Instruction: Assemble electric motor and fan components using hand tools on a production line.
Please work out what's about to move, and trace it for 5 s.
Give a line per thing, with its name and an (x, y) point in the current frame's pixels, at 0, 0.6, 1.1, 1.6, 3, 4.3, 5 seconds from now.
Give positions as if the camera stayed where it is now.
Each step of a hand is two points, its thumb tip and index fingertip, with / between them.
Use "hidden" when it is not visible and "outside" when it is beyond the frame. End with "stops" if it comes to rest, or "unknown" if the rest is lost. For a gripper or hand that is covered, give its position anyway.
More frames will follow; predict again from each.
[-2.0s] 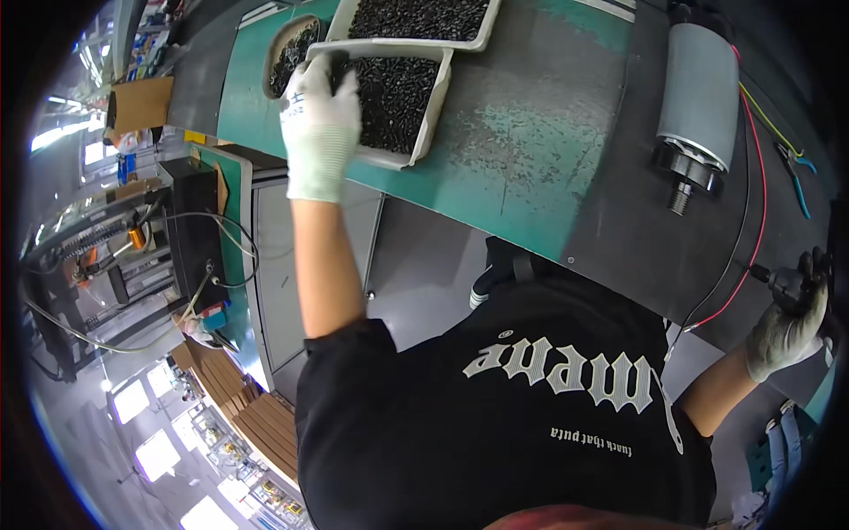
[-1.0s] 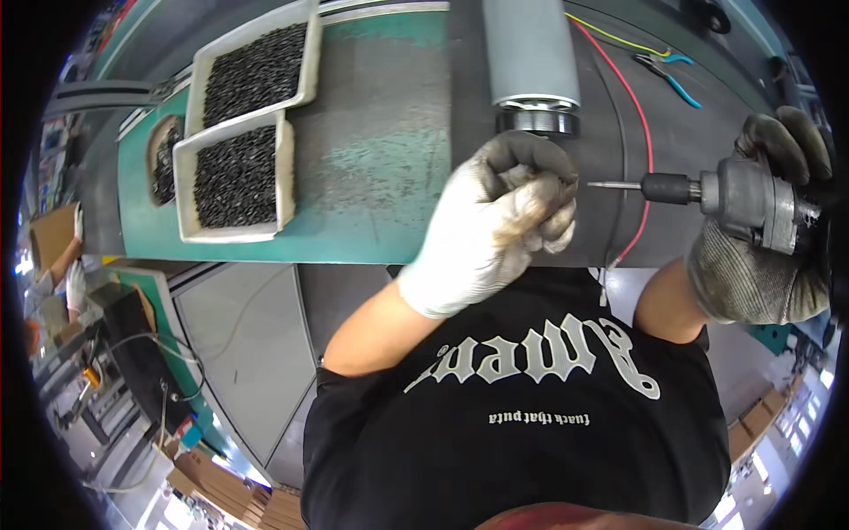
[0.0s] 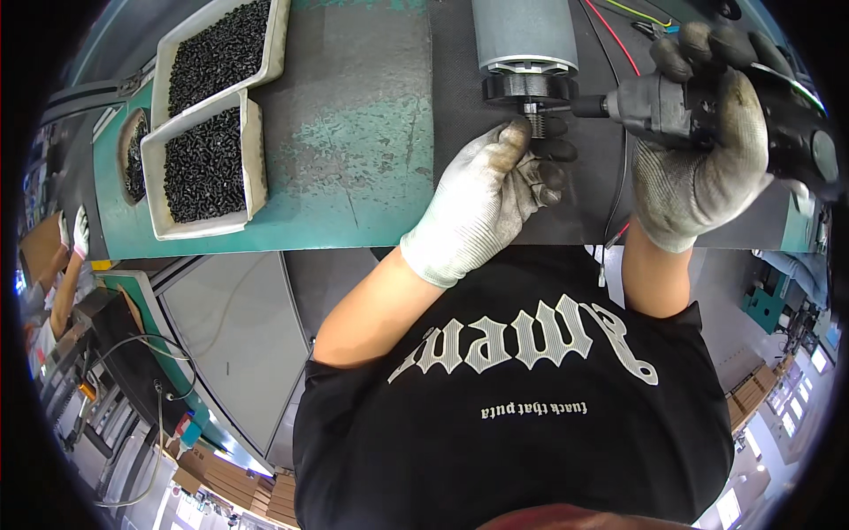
gray cylindrical electric motor with fan and wires: (525, 29) (511, 8) (549, 10) (549, 10) (549, 10) (549, 10) (533, 16)
black pneumatic screwdriver: (710, 117) (738, 91) (727, 115) (788, 161) hidden hidden hidden
blue-handled pliers: (659, 30) (659, 30) (659, 30) (659, 30) (695, 52) (699, 109) outside
left hand: (510, 115)/(544, 126) (512, 113)/(546, 129) (145, 176)/(156, 162) (138, 164)/(127, 159) (124, 164)/(122, 155) (575, 11)/outside outside
right hand: (772, 128)/(747, 43) (702, 51)/(714, 6) (763, 114)/(746, 73) (795, 157)/(792, 150) (698, 67)/(703, 52) (714, 144)/(728, 60) outside

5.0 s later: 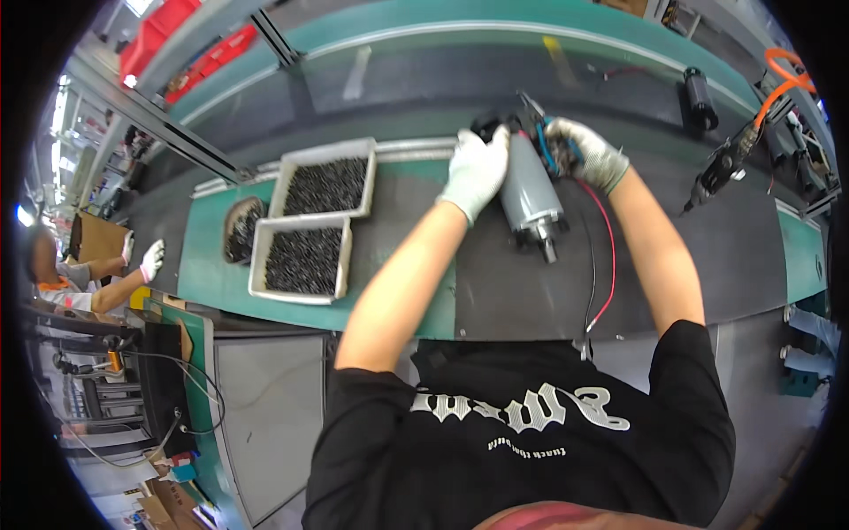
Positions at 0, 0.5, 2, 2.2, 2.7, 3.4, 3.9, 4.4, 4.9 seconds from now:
gray cylindrical electric motor with fan and wires: (527, 185) (558, 185) (579, 260) (586, 187) (535, 52) (537, 60) stops
blue-handled pliers: (545, 130) (709, 227) (644, 198) stops
left hand: (506, 129)/(470, 138) (596, 201)/(524, 111) (612, 291)/(593, 155) (596, 272)/(591, 185) (525, 351)/(520, 309) (448, 325)/(439, 280) (447, 325)/(437, 283) (432, 289)/(427, 259) (453, 227)/(433, 203)
right hand: (554, 127)/(550, 132) (677, 233)/(649, 174) (596, 281)/(609, 216) (567, 236)/(554, 193) (533, 72)/(546, 69) (613, 305)/(614, 261) (614, 303)/(615, 262) (605, 273)/(613, 241) (612, 254)/(615, 244)

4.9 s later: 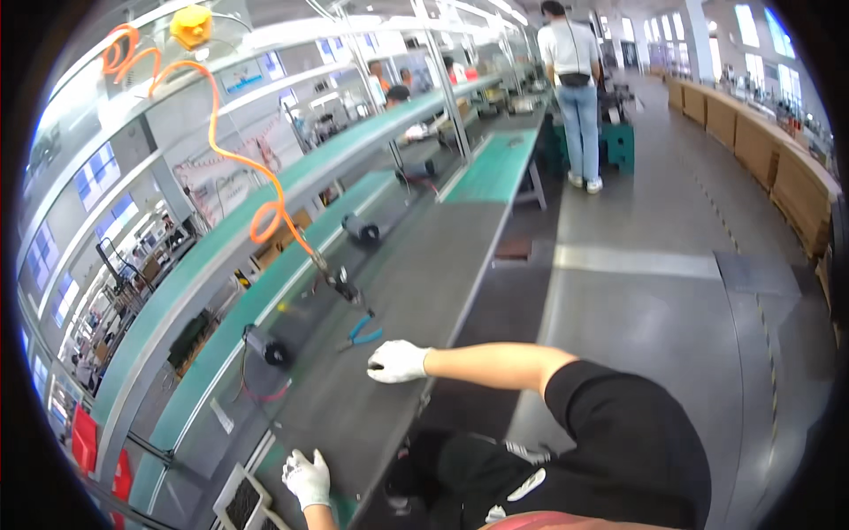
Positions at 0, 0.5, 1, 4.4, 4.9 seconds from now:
left hand: (316, 453)/(297, 453) (295, 431)/(289, 437) (287, 418)/(265, 415) (290, 413)/(268, 412) (301, 394)/(279, 391)
right hand: (375, 367)/(376, 361) (414, 276)/(424, 261) (411, 277)/(421, 262) unknown

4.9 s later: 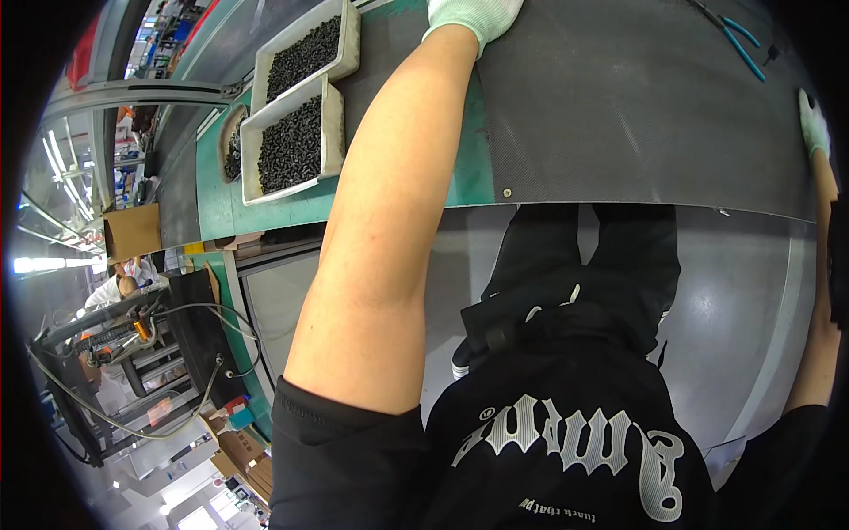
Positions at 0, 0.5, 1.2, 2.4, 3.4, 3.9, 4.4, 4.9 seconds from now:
left hand: outside outside outside outside (418, 4)/outside stops

